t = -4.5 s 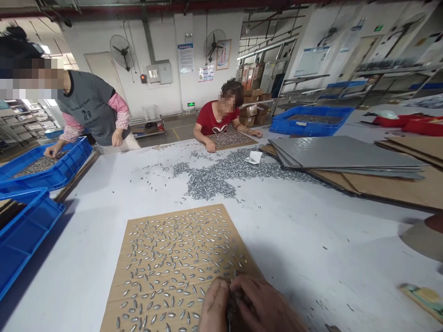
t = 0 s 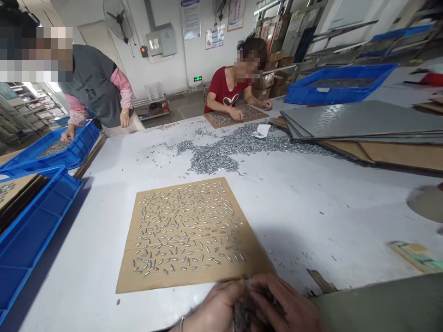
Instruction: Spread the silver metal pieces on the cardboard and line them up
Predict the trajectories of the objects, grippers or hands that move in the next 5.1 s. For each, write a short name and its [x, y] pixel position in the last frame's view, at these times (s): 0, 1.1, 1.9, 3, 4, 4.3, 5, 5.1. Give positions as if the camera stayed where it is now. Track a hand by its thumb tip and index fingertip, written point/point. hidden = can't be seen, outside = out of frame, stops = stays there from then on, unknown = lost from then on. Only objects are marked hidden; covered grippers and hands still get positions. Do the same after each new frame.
handful of silver metal pieces: [241, 314] [206, 306] [209, 304] [216, 304] [212, 306] [215, 303] [199, 315] [197, 312]
left hand: [248, 275]/[252, 294] [217, 278]/[218, 289] [219, 277]/[218, 288] [216, 266]/[234, 284] [218, 274]/[224, 286] [214, 262]/[231, 281] [197, 274]/[220, 310] [195, 272]/[217, 307]
right hand: [255, 291]/[251, 293] [223, 235]/[225, 243] [226, 241]/[227, 248] [229, 280]/[230, 289] [227, 239]/[227, 247] [227, 261]/[226, 268] [208, 242]/[208, 251] [206, 242]/[207, 250]

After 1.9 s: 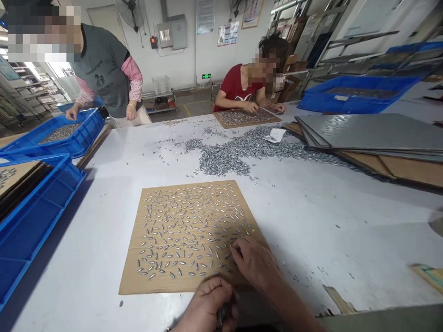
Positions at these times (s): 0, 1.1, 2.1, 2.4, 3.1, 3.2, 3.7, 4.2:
handful of silver metal pieces: [222, 315] [231, 317] [224, 317] [229, 315] [209, 324] [207, 322] [205, 319] [213, 321]
left hand: [235, 288]/[230, 297] [231, 274]/[249, 295] [231, 283]/[236, 296] [228, 269]/[245, 292] [207, 280]/[231, 321] [205, 278]/[228, 317] [203, 273]/[225, 308] [208, 273]/[223, 287]
right hand: [235, 246]/[236, 253] [243, 290]/[243, 299] [237, 244]/[237, 253] [239, 268]/[237, 276] [216, 246]/[216, 254] [214, 245]/[214, 254] [212, 246]/[213, 257] [220, 306]/[215, 310]

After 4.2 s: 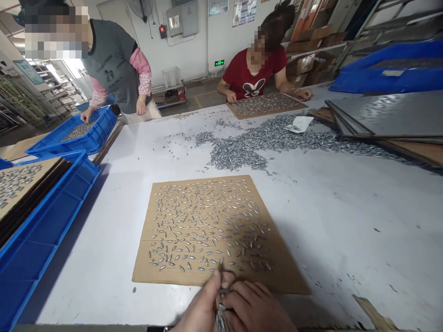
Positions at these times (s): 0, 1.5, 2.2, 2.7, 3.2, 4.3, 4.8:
handful of silver metal pieces: [222, 317] hidden hidden hidden [202, 301] [203, 313] [203, 312]
left hand: [217, 269]/[234, 285] [209, 277]/[214, 288] [211, 274]/[216, 285] [210, 273]/[215, 286] [201, 266]/[217, 277] [214, 286]/[219, 281] [207, 275]/[220, 286]
right hand: [229, 302]/[225, 306] [227, 240]/[227, 247] [229, 237]/[227, 243] [225, 226]/[226, 235] unknown

